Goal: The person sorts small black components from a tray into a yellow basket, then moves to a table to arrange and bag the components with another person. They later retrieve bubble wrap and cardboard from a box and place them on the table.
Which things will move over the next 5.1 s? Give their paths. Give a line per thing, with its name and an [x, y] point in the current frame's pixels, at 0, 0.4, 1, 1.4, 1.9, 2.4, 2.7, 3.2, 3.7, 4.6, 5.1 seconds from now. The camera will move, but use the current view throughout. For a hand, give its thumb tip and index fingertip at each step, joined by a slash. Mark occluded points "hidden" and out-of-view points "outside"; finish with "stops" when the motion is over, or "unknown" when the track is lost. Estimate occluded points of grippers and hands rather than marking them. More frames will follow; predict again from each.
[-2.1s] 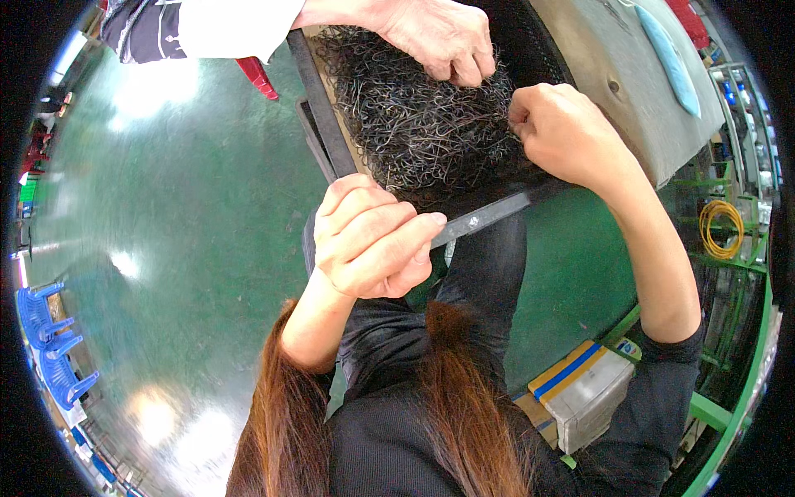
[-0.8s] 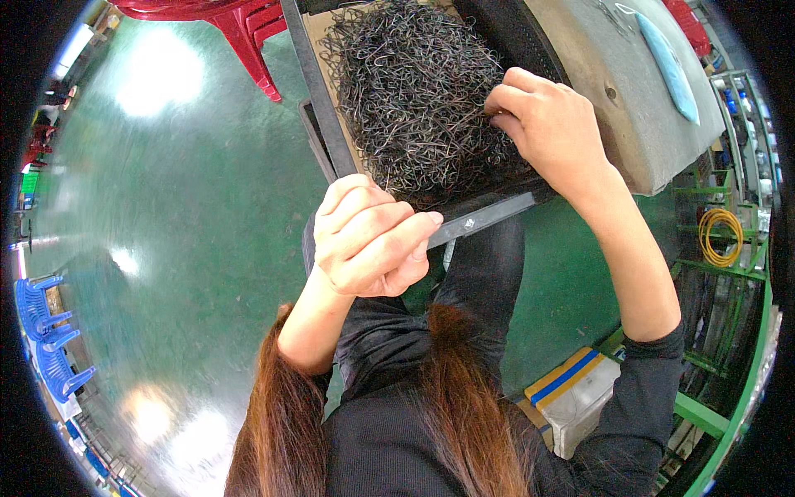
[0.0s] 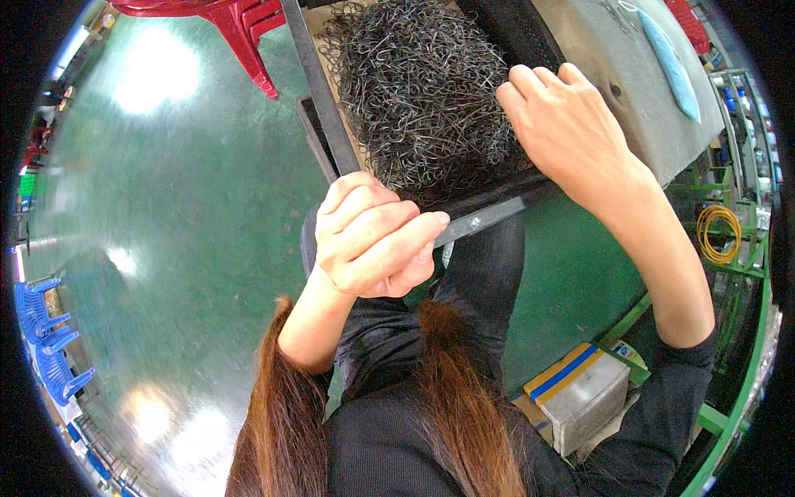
small metal wire hook: hidden hidden hidden hidden hidden hidden [435, 92] [498, 54] hidden hidden hidden
left hand: [427, 229]/[437, 214] [427, 229]/[436, 214] [428, 231]/[440, 217] [423, 230]/[437, 213] [424, 229]/[433, 210] [422, 228]/[430, 213] [420, 230]/[432, 211] [444, 78]/[439, 43] [326, 84]/[343, 56] [421, 178]/[446, 160] [336, 62]/[310, 41]
right hand: [519, 112]/[518, 103] [489, 107]/[490, 100] [616, 28]/[616, 20] [536, 40]/[529, 30] [484, 98]/[481, 98] [502, 101]/[493, 98] [467, 91]/[456, 87] [508, 54]/[511, 35] [619, 27]/[618, 24] outside [641, 44]/[628, 24]

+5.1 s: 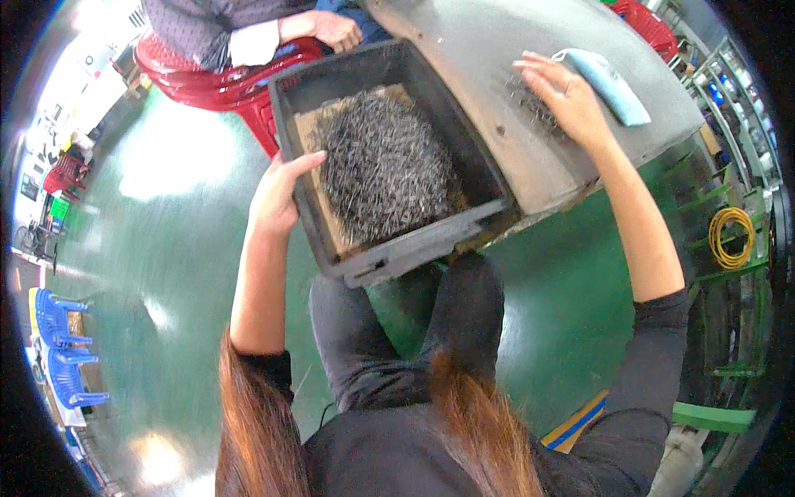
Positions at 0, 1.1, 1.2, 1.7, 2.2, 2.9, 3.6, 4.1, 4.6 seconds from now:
black plastic tray of wire hooks: [388, 168] [303, 221] [329, 206] [395, 160] [401, 182] [427, 225] stops
left hand: [312, 158]/[299, 143] [215, 265]/[215, 226] [240, 239]/[240, 205] [327, 170]/[320, 146] [313, 174]/[317, 169] [267, 234]/[266, 237] unknown
right hand: [527, 79]/[520, 66] [412, 75]/[414, 71] [433, 100]/[429, 87] [436, 228]/[445, 221] [435, 241]/[446, 247] [428, 256]/[430, 237] [272, 245]/[282, 246] [141, 178]/[149, 178] [71, 208]/[75, 206]

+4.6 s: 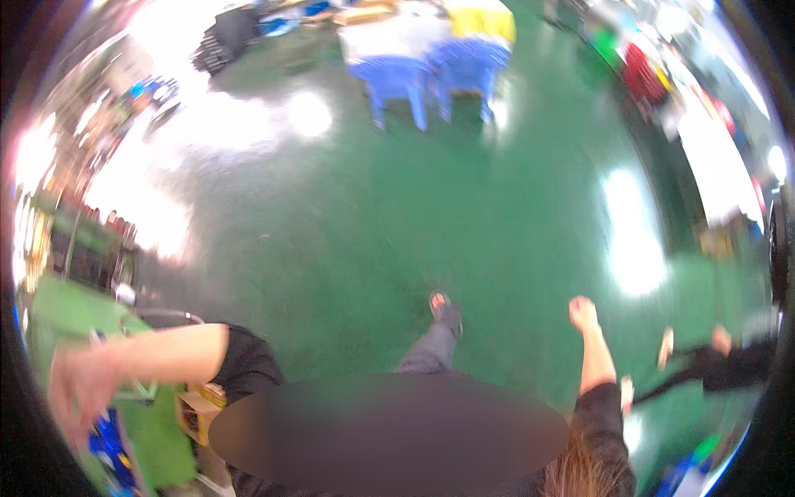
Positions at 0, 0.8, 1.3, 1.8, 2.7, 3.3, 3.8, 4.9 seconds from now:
right hand: [573, 302]/[574, 306] [481, 134]/[484, 135] [335, 89]/[335, 92] [360, 90]/[359, 90] [389, 133]/[391, 137] [501, 130]/[499, 132] [613, 145]/[609, 145] [713, 175]/[713, 179]

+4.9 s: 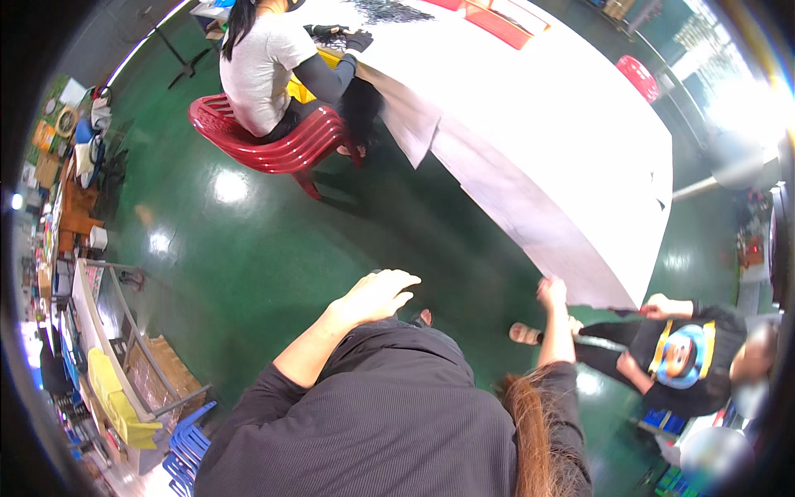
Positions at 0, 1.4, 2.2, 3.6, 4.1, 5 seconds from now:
bunch of black plastic loops: [391, 11] [391, 11] [391, 11] [422, 30] [425, 31] [424, 39]
left hand: [408, 297]/[415, 280] [418, 84]/[423, 70] [418, 70]/[424, 63] stops
right hand: [542, 279]/[543, 285] [479, 70]/[476, 71] [442, 16]/[448, 12] [440, 57]/[437, 48] [430, 44]/[427, 37] [431, 42]/[431, 34]

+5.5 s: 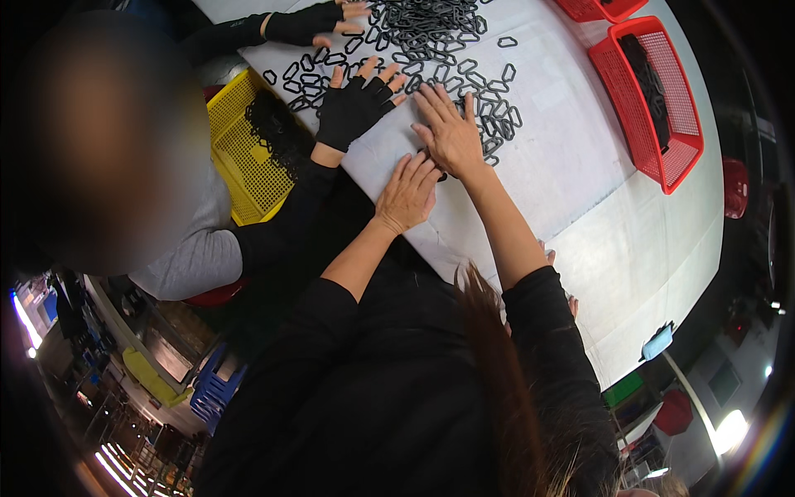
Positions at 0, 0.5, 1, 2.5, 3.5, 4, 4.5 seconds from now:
left hand: [431, 190]/[438, 169] [430, 187]/[439, 167] [431, 190]/[442, 170] [358, 273]/[353, 246] [436, 187]/[448, 163] stops
right hand: [419, 125]/[423, 94] [451, 176]/[450, 147] [445, 155]/[443, 127] [457, 175]/[465, 152] [500, 147]/[505, 128] [454, 35]/[462, 12] [453, 143]/[443, 117]

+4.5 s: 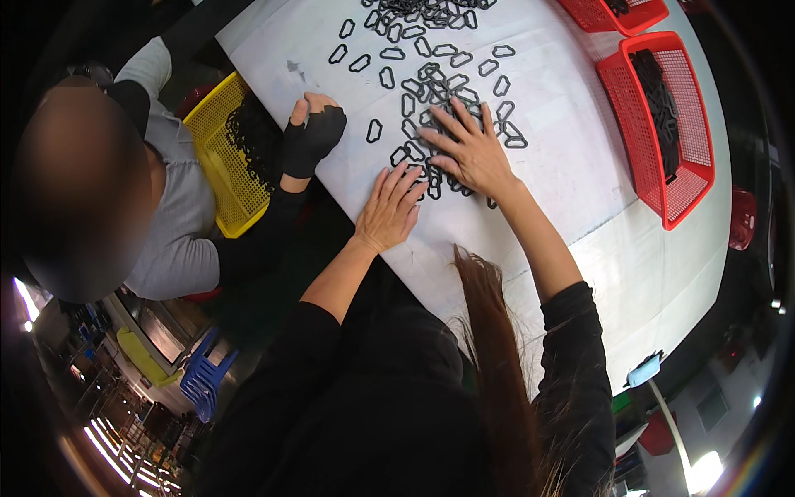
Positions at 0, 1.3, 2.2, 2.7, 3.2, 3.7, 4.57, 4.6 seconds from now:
bunch of black plastic loops: [450, 130] [455, 139] [452, 146] [446, 166] stops
black plastic loop: hidden hidden hidden hidden [449, 78] [423, 256] [404, 298] [404, 296]
right hand: [433, 159]/[424, 130] [452, 191]/[452, 166] [434, 181]/[430, 157] [448, 86]/[450, 76] [446, 83]/[456, 76] [437, 251]/[431, 242] [464, 206]/[463, 189] [469, 205]/[466, 190]

